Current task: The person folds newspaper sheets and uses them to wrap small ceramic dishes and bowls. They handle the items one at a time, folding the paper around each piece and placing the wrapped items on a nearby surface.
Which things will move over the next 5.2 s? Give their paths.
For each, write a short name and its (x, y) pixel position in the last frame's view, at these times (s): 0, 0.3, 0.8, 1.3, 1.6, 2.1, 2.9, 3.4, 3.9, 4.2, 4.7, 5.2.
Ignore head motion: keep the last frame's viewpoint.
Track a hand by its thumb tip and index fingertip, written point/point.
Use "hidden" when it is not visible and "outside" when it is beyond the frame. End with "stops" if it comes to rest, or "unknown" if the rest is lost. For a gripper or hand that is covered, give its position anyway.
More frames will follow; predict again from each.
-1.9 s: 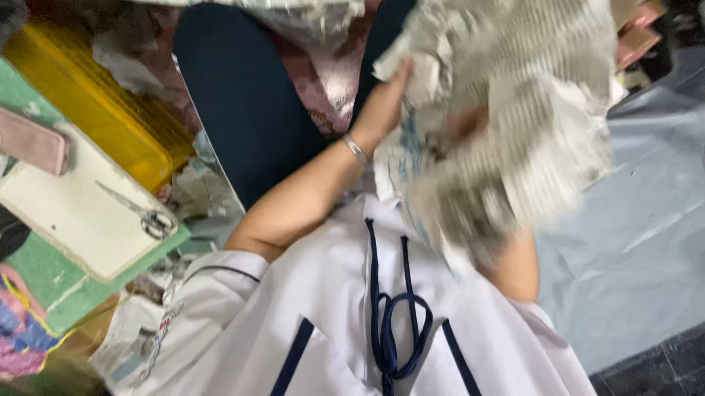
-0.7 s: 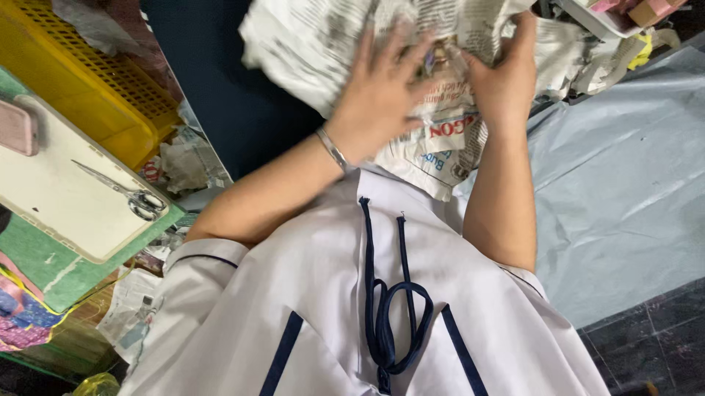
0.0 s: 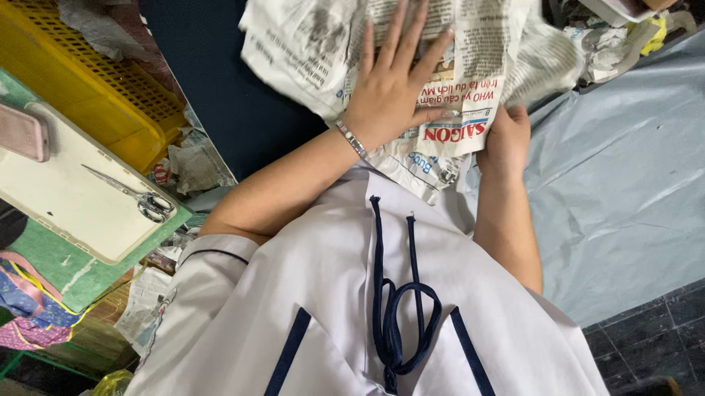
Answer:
Saigon newspaper sheet: (419, 72) (480, 74) (488, 64) (511, 76) (457, 68) (422, 48) (412, 31) (412, 19) (417, 19) (428, 72) (425, 77) (423, 68)
left hand: (447, 115)/(447, 28) (433, 124)/(465, 50) (462, 99)/(494, 24) (440, 99)/(479, 29) (447, 79)/(482, 26) (446, 70)/(480, 15) (372, 73)/(385, 26) (394, 157)/(414, 102) (396, 144)/(411, 114) (306, 84)/(336, 70) (352, 79)/(395, 83) (352, 100)/(379, 99)
right hand: (505, 90)/(508, 77) (560, 86)/(582, 67) (587, 98)/(574, 79) (579, 144)/(574, 102) (531, 81)/(560, 37) (428, 82)/(447, 27) (395, 81)/(408, 18) (422, 91)/(430, 48) (420, 131)/(418, 91) (474, 134)/(464, 120) (476, 113)/(461, 92) (480, 102)/(471, 102)

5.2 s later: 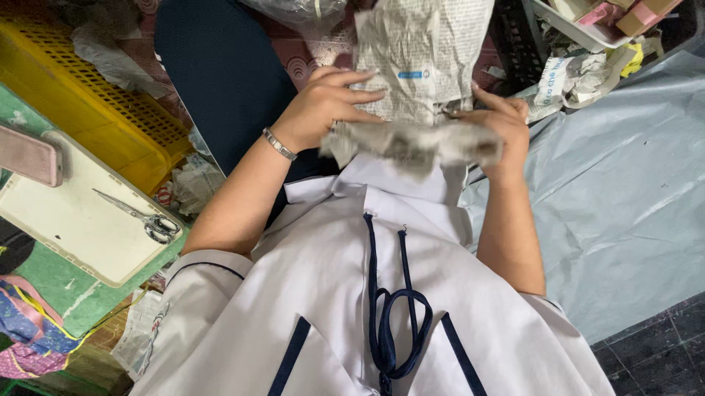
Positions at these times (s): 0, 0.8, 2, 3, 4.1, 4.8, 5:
Saigon newspaper sheet: (416, 88) (426, 62) (477, 9) (398, 105) (404, 112) (415, 97) (420, 89)
left hand: (351, 117)/(376, 116) (361, 63)/(361, 58) (364, 115)/(325, 64) (366, 109)/(368, 77) (339, 102)/(337, 55) (377, 111)/(376, 100) (386, 106)/(381, 92)
right hand: (470, 119)/(462, 118) (489, 71)/(485, 93) (475, 93)/(475, 75) (424, 130)/(441, 71) (429, 119)/(435, 92) (498, 69)/(502, 58) (465, 105)/(458, 94)

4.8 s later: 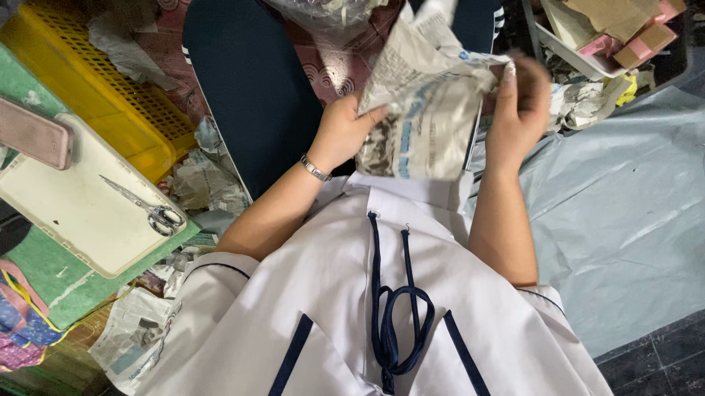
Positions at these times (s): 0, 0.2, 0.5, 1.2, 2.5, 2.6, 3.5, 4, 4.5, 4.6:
Saigon newspaper sheet: (424, 101) (430, 94) (435, 101) (437, 77) outside outside hidden hidden hidden hidden
left hand: (387, 112)/(386, 101) (395, 108)/(391, 95) (401, 115)/(384, 75) (397, 119)/(391, 83) outside outside outside outside outside outside
right hand: (506, 81)/(510, 71) (472, 113)/(467, 101) (464, 154)/(458, 116) (460, 102)/(459, 90) outside outside outside outside outside outside

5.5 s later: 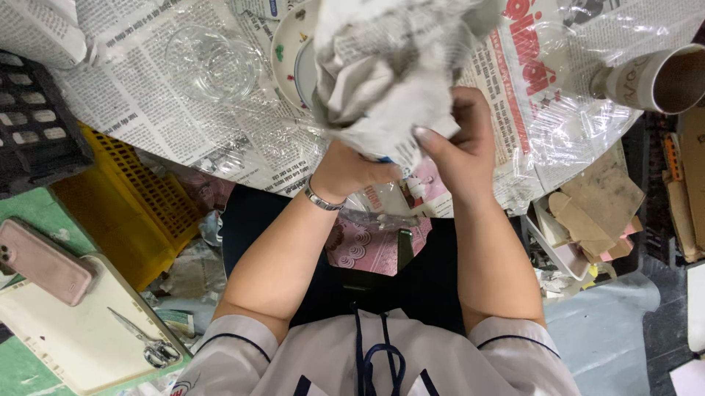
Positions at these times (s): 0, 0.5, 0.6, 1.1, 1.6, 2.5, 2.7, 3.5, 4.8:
stack of folded newspapers: (391, 77) (383, 73) (400, 76) (447, 134) (422, 73) (425, 62) (432, 62) (332, 76) hidden
left hand: (401, 170)/(401, 104) (360, 135)/(363, 111) (363, 145)/(372, 126) (410, 181)/(398, 96) (396, 149)/(341, 76) (398, 133)/(399, 109) (398, 130)/(401, 94) (371, 116)/(368, 94) (287, 71)/(326, 30)
right hand: (424, 139)/(451, 99) (486, 111)/(516, 74) (482, 112)/(508, 63) (414, 118)/(409, 72) (435, 138)/(464, 95) (386, 149)/(460, 62) (411, 131)/(453, 73) (411, 130)/(422, 93) (445, 116)/(469, 78)

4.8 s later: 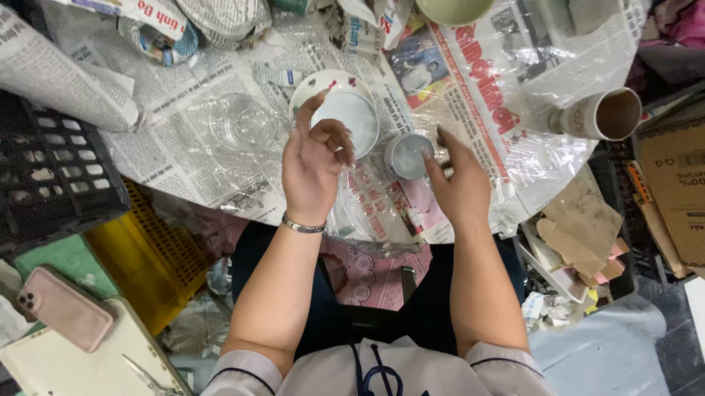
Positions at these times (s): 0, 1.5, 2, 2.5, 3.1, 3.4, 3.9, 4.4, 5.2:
crumpled newspaper wrapper: (377, 17) hidden hidden outside (369, 87) (370, 110) (365, 109) (400, 123) (450, 107)
left hand: (294, 129)/(323, 97) (347, 82)/(356, 78) (337, 79)/(349, 74) (351, 97)/(359, 91) (366, 152)/(367, 131) (338, 152)/(348, 126) (346, 163)/(335, 126) (335, 156)/(352, 155) (367, 126)/(315, 102)

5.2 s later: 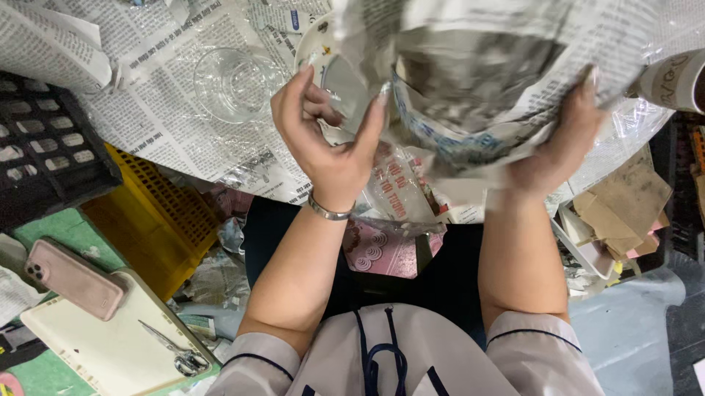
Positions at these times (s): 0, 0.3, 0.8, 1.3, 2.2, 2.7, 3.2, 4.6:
crumpled newspaper wrapper: (490, 72) (467, 95) (470, 90) (587, 46) outside (636, 34) (620, 35) (412, 235)
pink and white ceramic dish: hidden hidden hidden (281, 36) outside outside outside hidden
left hand: (376, 99)/(305, 70) (371, 130)/(381, 86) (377, 148)/(382, 108) (278, 90)/(256, 52) outside outside outside outside
right hand: (592, 77)/(590, 43) (539, 133)/(582, 78) (569, 127)/(562, 96) outside outside outside (700, 115)/outside (500, 257)/(500, 227)

